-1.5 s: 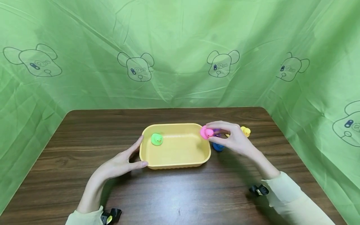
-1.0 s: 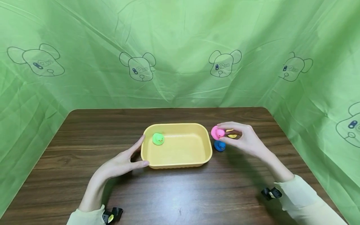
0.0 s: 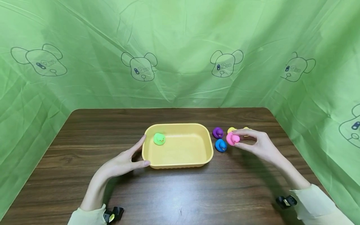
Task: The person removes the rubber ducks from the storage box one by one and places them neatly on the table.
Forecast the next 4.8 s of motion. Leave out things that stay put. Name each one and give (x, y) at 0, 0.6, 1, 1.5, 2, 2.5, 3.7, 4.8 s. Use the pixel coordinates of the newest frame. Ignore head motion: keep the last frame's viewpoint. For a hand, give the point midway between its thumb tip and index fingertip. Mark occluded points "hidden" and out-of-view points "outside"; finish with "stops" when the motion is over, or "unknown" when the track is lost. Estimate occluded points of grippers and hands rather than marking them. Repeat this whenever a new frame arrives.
pink rubber duck: (233, 139) (237, 144) (237, 146) stops
right hand: (234, 140) (238, 144) (237, 146) (237, 146) (237, 146) (238, 146) (239, 134) (223, 127)

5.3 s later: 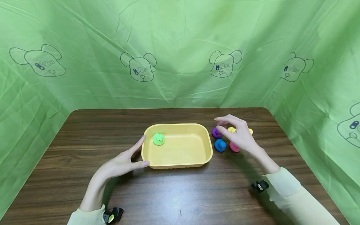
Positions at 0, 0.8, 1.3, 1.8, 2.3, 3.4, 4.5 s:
right hand: (216, 124) (203, 120) (195, 117) (184, 118) (173, 121) (159, 127) (155, 136)

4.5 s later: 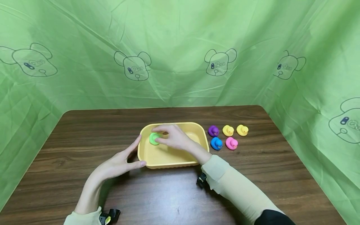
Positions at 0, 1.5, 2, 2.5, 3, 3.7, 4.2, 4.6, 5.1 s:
green rubber duck: (155, 139) (156, 139) (157, 140) (162, 139) (166, 138) (175, 135) (182, 132) (188, 131) (198, 129)
right hand: (151, 136) (154, 141) (154, 140) (158, 140) (163, 139) (174, 137) (182, 135) (189, 133) (199, 132)

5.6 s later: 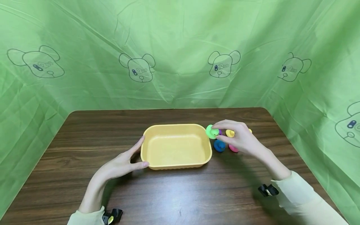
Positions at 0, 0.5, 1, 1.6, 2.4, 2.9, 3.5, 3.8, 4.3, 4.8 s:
green rubber duck: (212, 132) (224, 133) (233, 137) (245, 140) (250, 145) stops
right hand: (214, 134) (227, 135) (237, 139) (249, 141) (253, 146) (253, 147) (251, 146) (251, 146) (253, 143) (254, 138)

